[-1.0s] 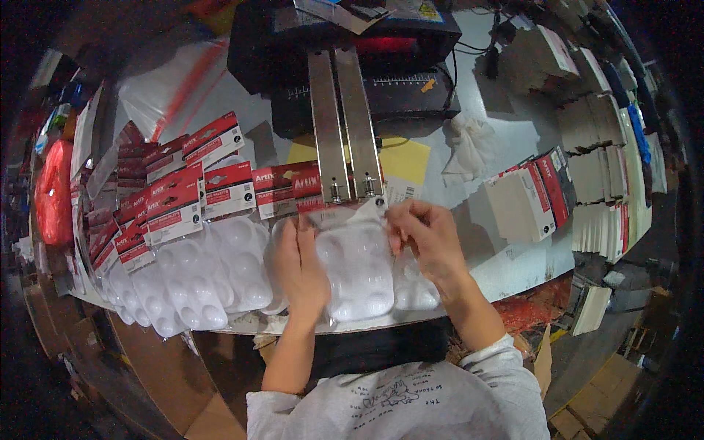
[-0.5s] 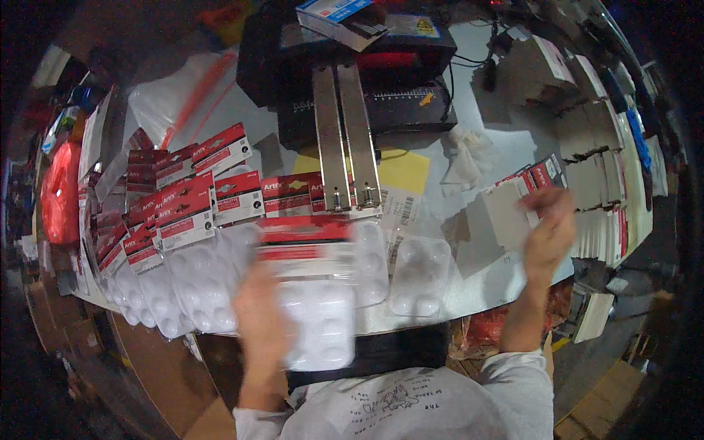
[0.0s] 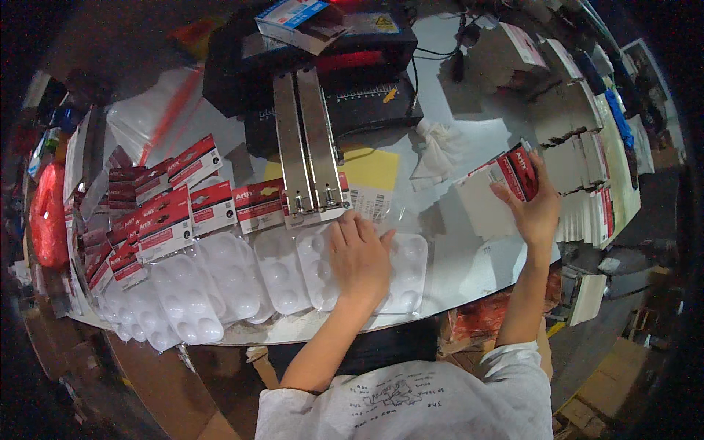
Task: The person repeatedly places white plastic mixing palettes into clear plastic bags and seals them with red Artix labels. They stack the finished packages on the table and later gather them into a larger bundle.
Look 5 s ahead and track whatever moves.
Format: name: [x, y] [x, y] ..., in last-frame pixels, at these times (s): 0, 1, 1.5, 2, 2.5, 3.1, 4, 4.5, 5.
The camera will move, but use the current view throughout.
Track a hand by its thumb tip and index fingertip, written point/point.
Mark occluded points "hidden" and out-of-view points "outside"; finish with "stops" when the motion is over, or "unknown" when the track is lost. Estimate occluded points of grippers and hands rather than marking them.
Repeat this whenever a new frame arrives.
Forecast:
white palette in clear bag: [399, 275] [346, 311] [338, 300] [326, 284] [321, 265] [329, 260] hidden hidden hidden
red Artix header card: [518, 174] [353, 264] [333, 242] [316, 224] [310, 196] [311, 197] hidden hidden hidden
bundle of packaged palettes: hidden hidden hidden hidden hidden [244, 238] [259, 248] [248, 241] [263, 289]
left hand: [384, 238]/[366, 227] [337, 285]/[338, 290] [300, 268]/[312, 274] [282, 249]/[294, 258] [297, 232]/[292, 229] [324, 236]/[281, 223] [216, 264]/[156, 255] [242, 306]/[178, 267] [280, 357]/[204, 297]
right hand: [495, 187]/[530, 156] [361, 276]/[370, 257] [387, 267]/[384, 270] [368, 245]/[366, 250] [368, 214]/[365, 221] [347, 222]/[358, 213] [248, 281]/[258, 253] [257, 290]/[283, 214] [284, 353]/[278, 259]

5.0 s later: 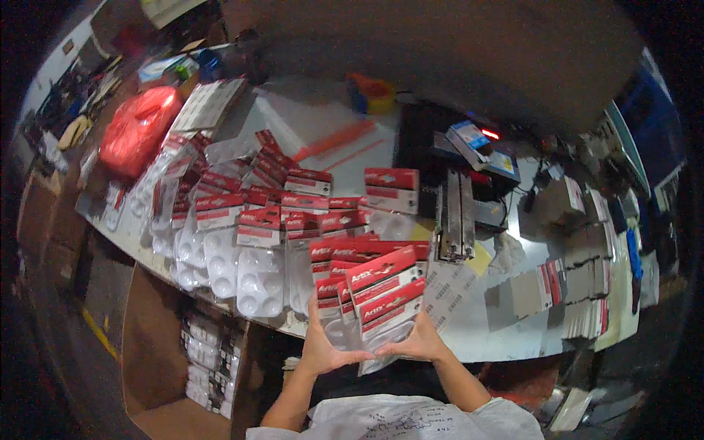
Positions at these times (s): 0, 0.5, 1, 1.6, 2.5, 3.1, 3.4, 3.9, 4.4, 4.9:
bundle of packaged palettes: [372, 302] [362, 347] [431, 328] [417, 351] [461, 370] [480, 321] [471, 313] [483, 328] [472, 324] [467, 315]
left hand: [371, 356]/[322, 288] [374, 404]/[350, 350] [395, 399]/[402, 332] [401, 424]/[410, 357] [448, 395]/[448, 311] [461, 354]/[467, 281] [466, 362]/[475, 303] [458, 377]/[476, 308] [449, 371]/[456, 310] [438, 339]/[430, 289]
right hand: [377, 353]/[403, 283] [394, 395]/[406, 324] [434, 387]/[452, 332] [429, 417]/[436, 353] [460, 385]/[466, 343] [468, 361]/[473, 319] [460, 368]/[456, 328] [478, 372]/[470, 337] [471, 358]/[460, 326] [474, 339]/[443, 339]

